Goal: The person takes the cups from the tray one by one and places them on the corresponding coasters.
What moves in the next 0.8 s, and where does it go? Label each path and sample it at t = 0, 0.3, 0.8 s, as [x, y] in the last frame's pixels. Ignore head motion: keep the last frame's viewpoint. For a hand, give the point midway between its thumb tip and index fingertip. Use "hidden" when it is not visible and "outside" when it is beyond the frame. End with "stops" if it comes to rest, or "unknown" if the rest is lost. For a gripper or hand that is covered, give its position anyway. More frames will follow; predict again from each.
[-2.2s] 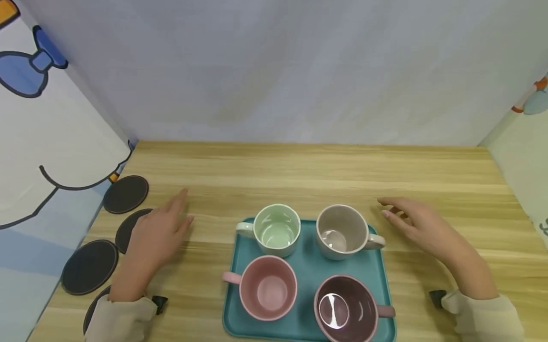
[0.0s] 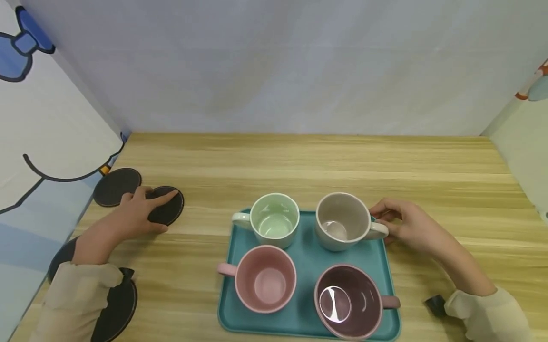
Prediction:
round black coaster: [161, 206] [174, 202] [204, 193]
left hand: [175, 206] [184, 203] [206, 193]

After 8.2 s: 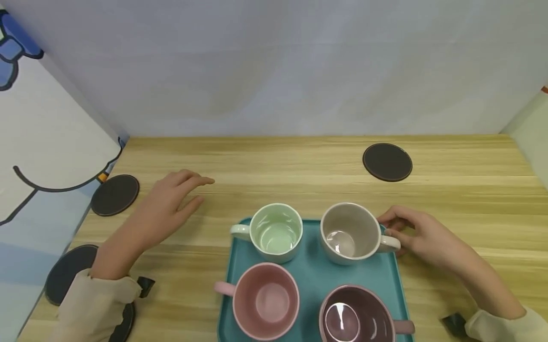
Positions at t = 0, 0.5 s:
left hand: [211, 188] [178, 216]

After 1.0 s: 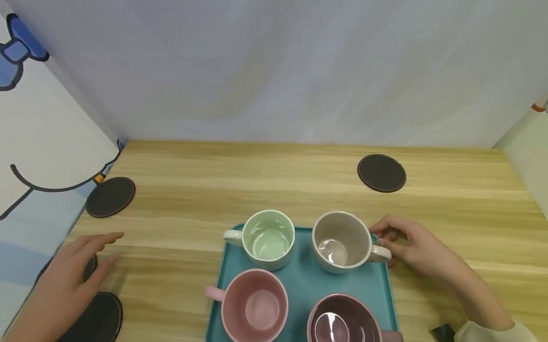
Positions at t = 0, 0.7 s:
left hand: [129, 240] [85, 266]

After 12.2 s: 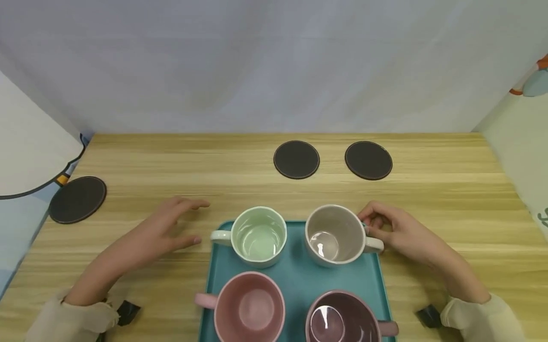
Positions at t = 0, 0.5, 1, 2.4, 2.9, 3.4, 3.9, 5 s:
round black coaster: [87, 332] [87, 332] [87, 332] [71, 336] [73, 329] [82, 317] [93, 303] [137, 259]
left hand: [208, 218] [172, 239] [132, 273] [100, 314] [92, 315] unknown

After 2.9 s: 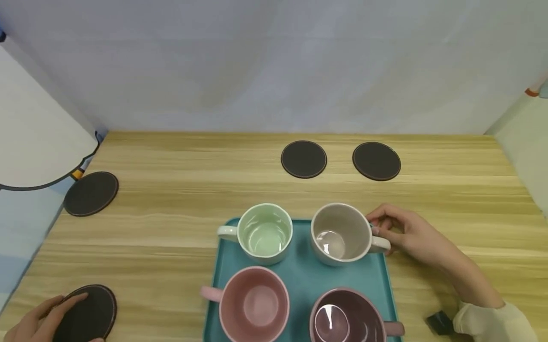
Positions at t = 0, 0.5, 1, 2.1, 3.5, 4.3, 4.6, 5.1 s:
round black coaster: [83, 318] [92, 306] [102, 293] [146, 252] [207, 204] [224, 180] [231, 171] [238, 163]

